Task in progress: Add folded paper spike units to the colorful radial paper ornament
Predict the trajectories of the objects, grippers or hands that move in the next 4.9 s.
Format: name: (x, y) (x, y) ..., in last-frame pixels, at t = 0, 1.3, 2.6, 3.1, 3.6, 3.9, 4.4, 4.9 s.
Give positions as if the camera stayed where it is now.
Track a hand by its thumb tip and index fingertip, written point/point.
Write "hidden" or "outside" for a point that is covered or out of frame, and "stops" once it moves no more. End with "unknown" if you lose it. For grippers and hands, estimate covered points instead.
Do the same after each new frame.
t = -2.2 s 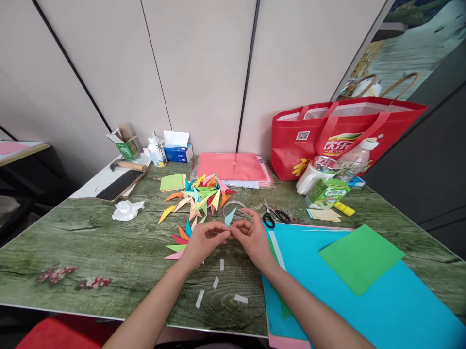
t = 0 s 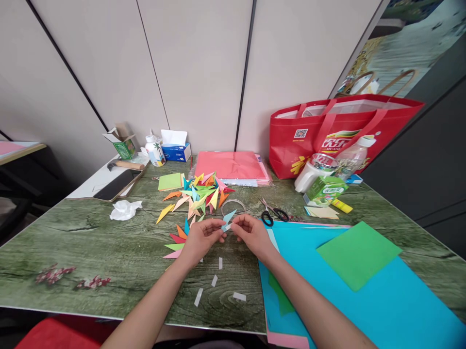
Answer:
light blue folded paper spike: (229, 218) (229, 219) (231, 217) (234, 219) (226, 230) (220, 241) stops
left hand: (227, 231)/(228, 226) (228, 232)/(229, 226) (230, 232)/(228, 227) (232, 233)/(231, 230) (221, 222)/(216, 220) (225, 227)/(216, 221) (227, 229)/(220, 225) (223, 225)/(219, 218)
right hand: (230, 226)/(232, 226) (228, 228)/(234, 227) (229, 227)/(230, 229) (228, 229)/(229, 236) (227, 233)/(231, 242) (227, 231)/(226, 230) (228, 227)/(228, 234) (234, 221)/(236, 229)

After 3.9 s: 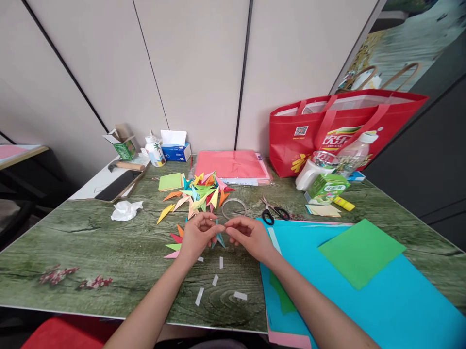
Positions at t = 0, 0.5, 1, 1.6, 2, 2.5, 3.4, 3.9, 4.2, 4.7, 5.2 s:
colorful radial paper ornament: (178, 242) (178, 242) (178, 242) (178, 242) (178, 242) (187, 242) (207, 242) (215, 232) (217, 229) (217, 236) (211, 233)
small white double-sided tape strip: hidden hidden (229, 223) (224, 229) (210, 235) (219, 222) (231, 214) (244, 203) (240, 203) (237, 206) (234, 215)
left hand: (225, 227)/(217, 220) (227, 228)/(220, 225) (223, 224)/(219, 217) (190, 205)/(188, 205) (179, 223)/(173, 217) (182, 227)/(176, 219) (202, 237)/(195, 221) (214, 226)/(215, 221) (219, 226)/(217, 223) (223, 230)/(222, 226) (221, 228)/(213, 229)
right hand: (227, 230)/(226, 230) (228, 227)/(228, 234) (234, 220)/(236, 228) (230, 226)/(229, 225) (220, 245)/(213, 242) (227, 236)/(218, 226) (225, 230)/(234, 210) (234, 221)/(247, 200) (233, 221)/(245, 201) (231, 227)/(244, 201) (237, 215)/(236, 214)

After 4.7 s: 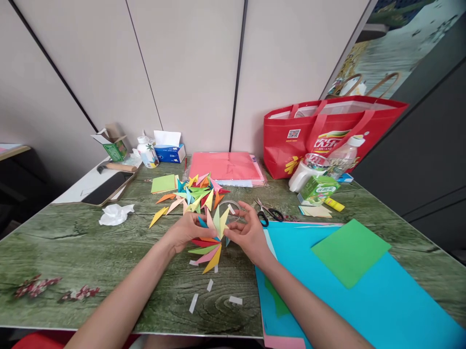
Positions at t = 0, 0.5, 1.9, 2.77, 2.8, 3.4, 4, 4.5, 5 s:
colorful radial paper ornament: (212, 240) (206, 238) (203, 252) (206, 249) (206, 249) (207, 241) (206, 243) (208, 244) (210, 235)
small white double-sided tape strip: (232, 208) (229, 218) (216, 248) (215, 249) (215, 248) (216, 236) (216, 238) (217, 240) (222, 236)
left hand: (218, 234)/(217, 229) (216, 231)/(207, 233) (216, 250)/(207, 248) (217, 246)/(209, 247) (217, 246)/(209, 247) (218, 235)/(207, 237) (218, 237)/(209, 240) (220, 237)/(211, 241) (217, 242)/(217, 235)
right hand: (226, 230)/(239, 204) (232, 218)/(231, 217) (223, 243)/(227, 230) (219, 247)/(222, 215) (219, 247)/(222, 214) (223, 230)/(219, 230) (221, 234)/(221, 235) (221, 234)/(224, 243) (224, 241)/(224, 236)

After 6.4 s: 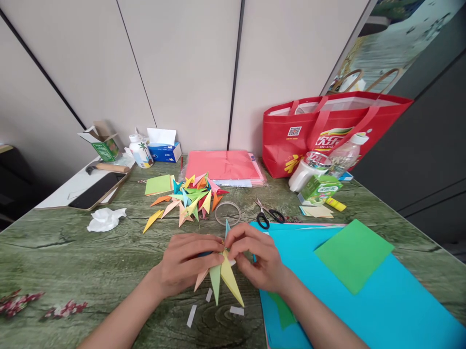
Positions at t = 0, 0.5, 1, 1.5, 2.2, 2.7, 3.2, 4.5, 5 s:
colorful radial paper ornament: (217, 267) (215, 263) (215, 257) (216, 261) (218, 265) (218, 263) (219, 260) (215, 253) (215, 254)
right hand: (237, 252)/(230, 262) (231, 262)/(225, 261) (231, 257)/(222, 257) (229, 257)/(223, 254) (229, 268)/(231, 259) (229, 264)/(229, 258) (229, 257)/(227, 252) (229, 248)/(228, 250) (228, 255)/(225, 252)

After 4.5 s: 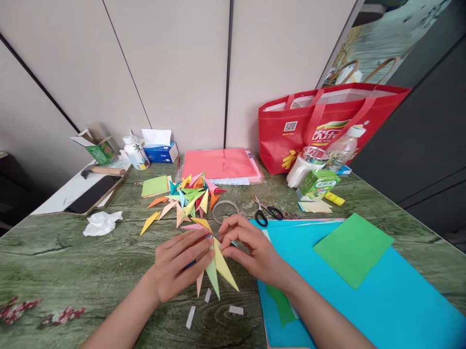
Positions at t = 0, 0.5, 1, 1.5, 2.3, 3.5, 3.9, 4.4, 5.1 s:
left hand: (204, 262)/(215, 256) (204, 261)/(215, 257) (205, 262)/(215, 258) (205, 259)/(216, 256) (212, 255)/(220, 251) (214, 239)/(208, 246) (217, 238)/(213, 249) (218, 235)/(213, 245) (218, 234)/(212, 243)
right hand: (224, 249)/(223, 251) (224, 256)/(221, 253) (224, 257)/(221, 253) (226, 262)/(218, 257) (224, 261)/(219, 254) (229, 237)/(224, 236) (228, 236)/(226, 238) (228, 236)/(223, 235) (227, 232)/(222, 235)

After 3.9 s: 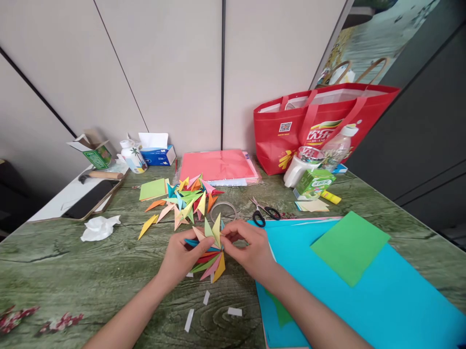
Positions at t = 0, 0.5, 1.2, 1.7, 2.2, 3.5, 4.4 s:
light blue folded paper spike: (224, 227) (224, 227) (224, 227) (224, 227) (224, 227) (223, 238) (222, 228)
colorful radial paper ornament: (209, 250) (210, 253) (209, 253) (207, 253) (207, 253) (200, 242) (205, 251)
left hand: (214, 240)/(210, 251) (215, 238)/(210, 247) (215, 236)/(209, 245) (214, 236)/(207, 246) (213, 237)/(209, 244) (201, 225)/(194, 233) (212, 236)/(209, 239)
right hand: (225, 238)/(223, 240) (225, 237)/(220, 237) (224, 234)/(219, 237) (223, 237)/(219, 239) (224, 232)/(225, 236) (226, 248)/(237, 243) (225, 228)/(222, 226)

